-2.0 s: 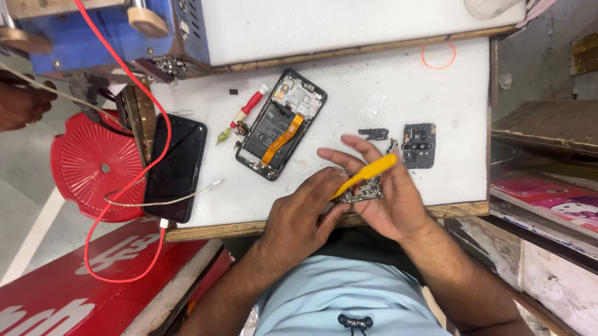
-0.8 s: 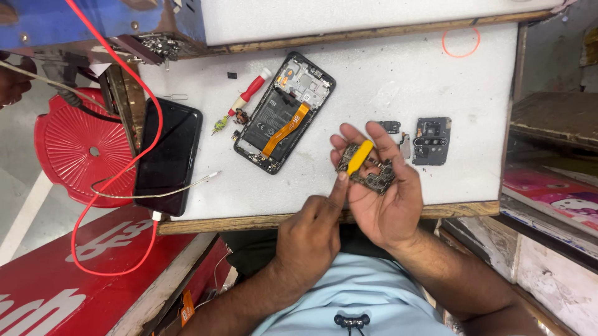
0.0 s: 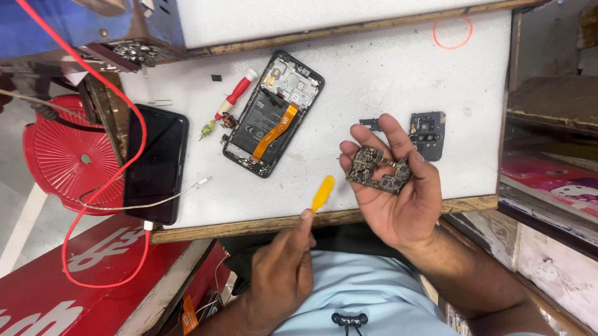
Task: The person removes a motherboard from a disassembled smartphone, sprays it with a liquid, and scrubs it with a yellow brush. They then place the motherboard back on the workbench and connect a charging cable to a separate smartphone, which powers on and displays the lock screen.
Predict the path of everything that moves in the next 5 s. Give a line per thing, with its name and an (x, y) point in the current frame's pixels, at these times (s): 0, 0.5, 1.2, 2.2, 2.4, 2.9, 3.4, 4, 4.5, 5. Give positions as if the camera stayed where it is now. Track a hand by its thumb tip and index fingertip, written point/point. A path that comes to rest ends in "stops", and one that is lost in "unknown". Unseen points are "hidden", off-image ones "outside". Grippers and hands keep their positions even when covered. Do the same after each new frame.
phone motherboard: (378, 171) (384, 173) (368, 178) (381, 174) (383, 192) (382, 196) (383, 179) (383, 171) (383, 169) (370, 170)
yellow brush: (316, 205) (355, 192) (351, 180) (346, 209) (317, 204) (351, 217) (348, 207) (351, 198) (312, 199) (349, 201)
left hand: (308, 245)/(307, 211) (336, 227)/(352, 192) (331, 229)/(347, 192) (325, 241)/(340, 206) (309, 239)/(304, 207) (328, 250)/(343, 218) (331, 234)/(351, 201) (334, 229)/(352, 192) (305, 231)/(301, 203) (323, 232)/(350, 202)
right hand: (416, 155)/(382, 120) (423, 166)/(389, 124) (408, 165)/(372, 129) (418, 160)/(384, 124) (423, 173)/(386, 137) (423, 187)/(386, 144) (424, 174)/(392, 129) (423, 163)/(390, 120) (425, 154)/(392, 114) (423, 143)/(392, 109)

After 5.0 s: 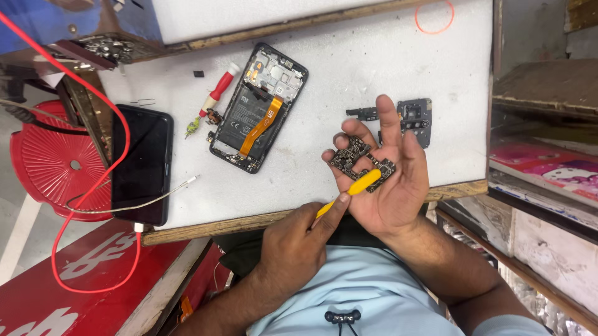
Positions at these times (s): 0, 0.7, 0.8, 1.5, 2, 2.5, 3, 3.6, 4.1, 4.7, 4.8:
phone motherboard: (363, 164) (357, 188) (372, 181) (366, 182) (389, 178) (386, 184) (353, 170) (361, 164) (360, 170) (361, 166) (359, 171)
yellow brush: (344, 196) (345, 199) (336, 206) (326, 204) (308, 191) (313, 201) (329, 161) (320, 185) (334, 169) (321, 192) (333, 173)
left hand: (320, 228)/(345, 196) (311, 225)/(346, 201) (310, 225)/(344, 204) (302, 223)/(338, 206) (279, 208)/(310, 191) (329, 218)/(328, 206) (335, 188)/(329, 186) (301, 222)/(316, 187) (305, 216)/(327, 177) stops
right hand: (412, 136)/(381, 105) (415, 141)/(358, 129) (431, 140)/(372, 123) (417, 135)/(362, 124) (442, 130)/(397, 126) (452, 148)/(415, 135) (355, 187)/(359, 138) (358, 164)/(358, 135) (353, 170)/(351, 144) (357, 166)/(355, 140) (351, 172)/(347, 146)

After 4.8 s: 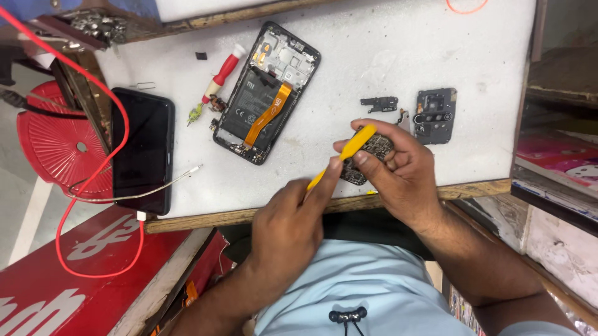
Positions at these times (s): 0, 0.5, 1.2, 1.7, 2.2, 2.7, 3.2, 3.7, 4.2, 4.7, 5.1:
phone motherboard: (366, 157) (364, 156) (363, 161) (369, 152) (370, 149) (358, 150) (358, 140) (363, 137) stops
yellow brush: (338, 160) (331, 165) (340, 156) (334, 163) (301, 185) (316, 129) (331, 161) (339, 155) (338, 167) (342, 152) (329, 175)
left hand: (307, 209)/(332, 169) (307, 208)/(326, 172) (311, 206)/(332, 168) (307, 206)/(330, 166) (302, 209)/(293, 176) (317, 157)/(310, 124) (314, 203)/(331, 160) (320, 204)/(337, 159) (323, 205)/(341, 164) (322, 197)/(340, 154) (311, 218)/(325, 180)
right hand: (358, 158)/(354, 129) (358, 156)/(356, 125) (355, 160)/(351, 133) (367, 150)/(364, 119) (383, 143)/(374, 110) (378, 149)/(366, 124) (368, 143)/(366, 119) (371, 141)/(365, 107) (377, 140)/(370, 104) stops

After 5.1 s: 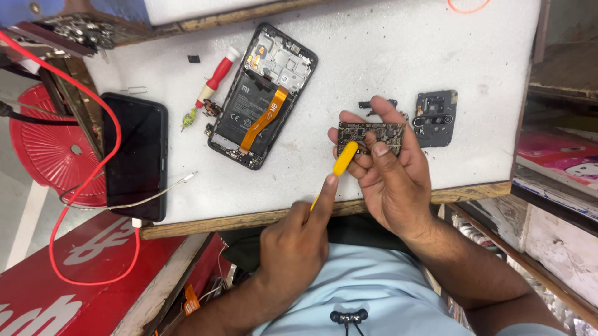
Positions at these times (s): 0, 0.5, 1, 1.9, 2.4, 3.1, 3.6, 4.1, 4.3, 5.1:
phone motherboard: (370, 138) (367, 145) (359, 165) (355, 162) (351, 160) (353, 152) (358, 159) (355, 155) (358, 153) (317, 160)
yellow brush: (334, 175) (348, 141) (299, 164) (314, 179) (321, 178) (317, 178) (339, 164) (281, 177) (311, 145) (303, 120)
left hand: (315, 219)/(330, 181) (322, 194)/(344, 151) (309, 191)/(296, 166) (283, 210)/(304, 181) (300, 208)/(328, 170) (293, 210)/(323, 173) (305, 204)/(336, 169) (271, 205)/(268, 177) (286, 179)/(293, 149) (337, 187)/(295, 145)
right hand: (381, 144)/(377, 104) (376, 150)/(370, 111) (371, 162)/(364, 141) (355, 165)/(343, 143) (354, 167)/(338, 142) (363, 159)/(342, 132) (364, 165)/(345, 153) (381, 148)/(347, 125) (387, 150)/(350, 122) (418, 162)/(413, 131)

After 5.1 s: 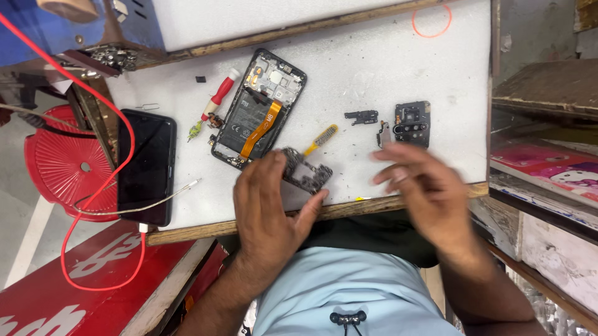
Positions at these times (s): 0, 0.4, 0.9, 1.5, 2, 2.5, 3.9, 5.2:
phone motherboard: (305, 171) (339, 182) (296, 166) (298, 170) (299, 171) (299, 172) (300, 176) (325, 170)
yellow brush: (313, 147) (313, 147) (313, 147) (313, 147) (313, 147) (313, 147) (313, 147) (310, 80)
left hand: (324, 195)/(284, 157) (349, 215)/(321, 162) (319, 195)/(270, 146) (319, 196)/(272, 156) (319, 194)/(274, 156) (318, 195)/(274, 155) (317, 200)/(276, 158) (272, 121)/(273, 108)
right hand: (394, 171)/(387, 144) (375, 170)/(376, 151) (339, 178)/(338, 165) (354, 181)/(345, 163) (344, 183)/(340, 159) (344, 173)/(344, 154) (334, 155)/(336, 146) (434, 120)/(434, 109)

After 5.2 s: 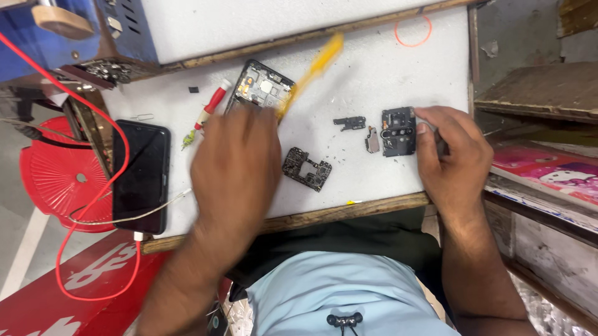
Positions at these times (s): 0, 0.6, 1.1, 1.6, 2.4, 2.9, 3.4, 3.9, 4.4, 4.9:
phone motherboard: (306, 169) (306, 169) (306, 169) hidden hidden (326, 180) (339, 155) (344, 94) stops
yellow brush: (301, 86) (241, 37) stops
opened smartphone with orange ribbon cable: (256, 101) (256, 101) (256, 101) (256, 101) (256, 101) (256, 101) (256, 101) (259, 113) (293, 93) (278, 101)
black camera cover plate: (399, 132) (402, 131) (386, 108) stops
small black plastic strip: (349, 122) (362, 122) (338, 123) (329, 124) stops
red and white screwdriver: (207, 111) (207, 111) (207, 111) (207, 111) (207, 111) (207, 111) (207, 111) (207, 111) (207, 111) (220, 82)
left hand: (266, 125)/(266, 112) (351, 138)/(351, 115) (320, 143)/(322, 125) (322, 165)/(325, 156) (332, 167)/(333, 159) (325, 167)/(332, 145) (333, 177)/(329, 144) (271, 162)/(239, 115) (292, 140)/(275, 88) (217, 97)/(208, 82)
right hand: (421, 124)/(421, 113) (399, 160)/(405, 109) (420, 143)/(426, 123) (408, 176)/(411, 167) (386, 166)/(392, 160) (405, 156)/(408, 148) (397, 159)/(405, 147) (401, 155)/(410, 141) (406, 149)/(409, 139) (410, 147)/(411, 134)

